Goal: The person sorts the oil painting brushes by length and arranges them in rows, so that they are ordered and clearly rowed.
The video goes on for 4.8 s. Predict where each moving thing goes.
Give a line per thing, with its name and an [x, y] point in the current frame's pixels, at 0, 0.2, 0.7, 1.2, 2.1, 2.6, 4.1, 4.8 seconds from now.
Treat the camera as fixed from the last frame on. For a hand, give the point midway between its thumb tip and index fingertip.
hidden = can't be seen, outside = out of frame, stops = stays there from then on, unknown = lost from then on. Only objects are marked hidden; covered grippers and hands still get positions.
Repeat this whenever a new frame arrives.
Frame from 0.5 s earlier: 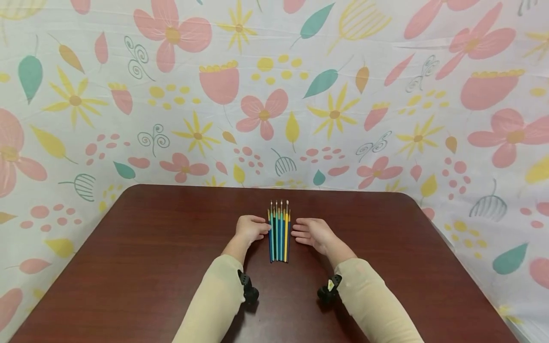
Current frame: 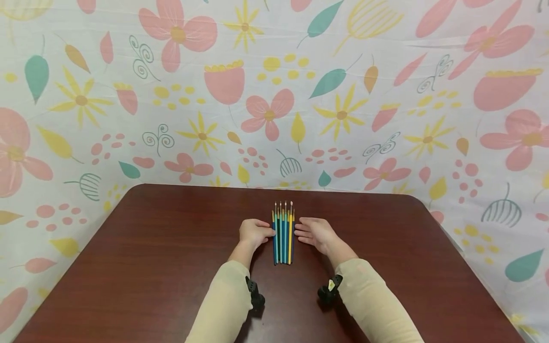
short dark blue paintbrush: [293, 236] [293, 236] [293, 237] [295, 240] [307, 233] [313, 226] [329, 215] [334, 214]
right hand: [310, 219] [309, 220] [301, 224] [299, 226] [315, 221] [322, 216] [338, 206] [342, 206]

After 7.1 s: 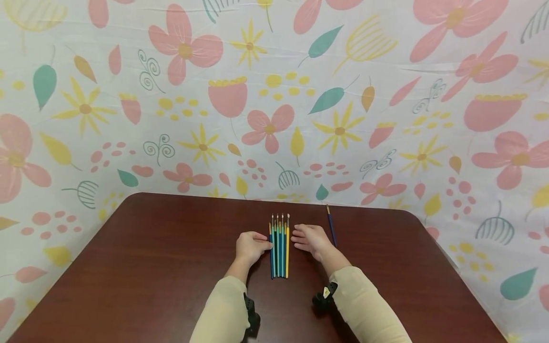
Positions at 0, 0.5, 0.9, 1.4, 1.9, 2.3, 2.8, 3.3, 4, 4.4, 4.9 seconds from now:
long yellow paintbrush: [287, 246] [287, 246] [287, 246] [288, 246] [289, 245] [292, 244] [298, 243] [308, 248] [321, 258] [325, 261] [336, 269]
right hand: [305, 225] [303, 227] [302, 227] [297, 227] [292, 227] [297, 222] [304, 217] [313, 222] [325, 228] [331, 229] [340, 237]

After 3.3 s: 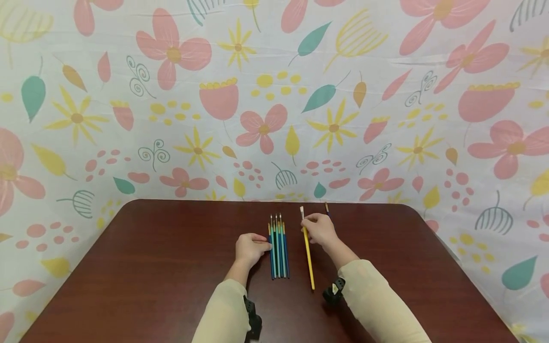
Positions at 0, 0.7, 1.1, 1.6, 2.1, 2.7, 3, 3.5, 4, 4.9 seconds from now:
long yellow paintbrush: [307, 248] [321, 257] [324, 259] [335, 266] [346, 275] [348, 286] [350, 290] [350, 292] [349, 291] [343, 263]
right hand: [311, 221] [323, 226] [330, 228] [339, 235] [347, 244] [349, 253] [350, 255] [351, 257] [349, 248] [324, 230]

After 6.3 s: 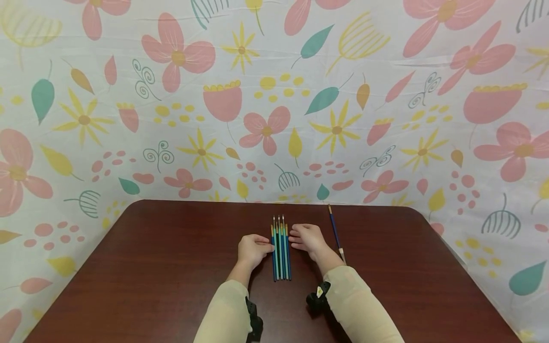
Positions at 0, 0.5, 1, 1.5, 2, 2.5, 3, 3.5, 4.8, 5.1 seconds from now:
short dark blue paintbrush: [289, 252] [289, 253] [291, 255] [296, 253] [306, 249] [315, 246] [323, 243] [334, 238] [338, 226] [337, 226]
right hand: [303, 225] [297, 231] [294, 234] [300, 228] [313, 223] [325, 222] [332, 222] [343, 219] [345, 211] [343, 213]

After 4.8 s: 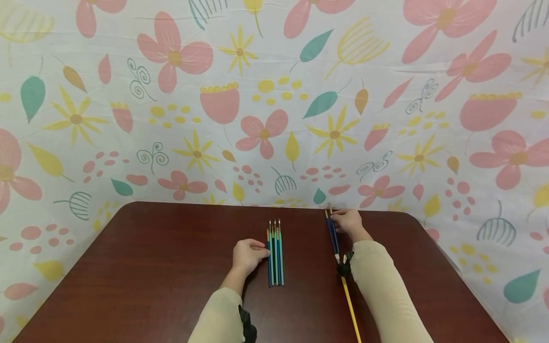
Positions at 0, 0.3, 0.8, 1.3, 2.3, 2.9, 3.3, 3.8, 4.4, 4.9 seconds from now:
right hand: [341, 215] [339, 217] [338, 218] [336, 218] [325, 220] [304, 222] [297, 220] [294, 222] [291, 225] [289, 228]

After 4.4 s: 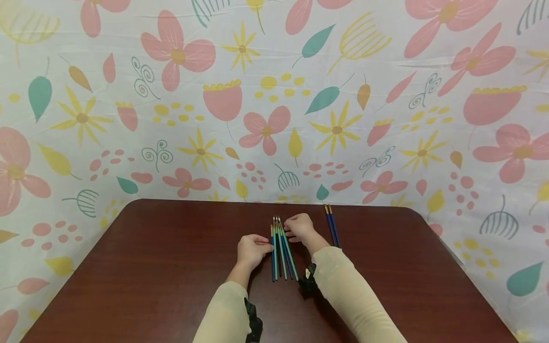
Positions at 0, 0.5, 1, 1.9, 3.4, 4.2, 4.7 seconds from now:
long teal paintbrush: [288, 249] [287, 250] [287, 250] [302, 251] [345, 261] [355, 283] [357, 290]
right hand: [294, 221] [292, 224] [289, 228] [307, 221] [349, 226] [359, 251] [359, 261]

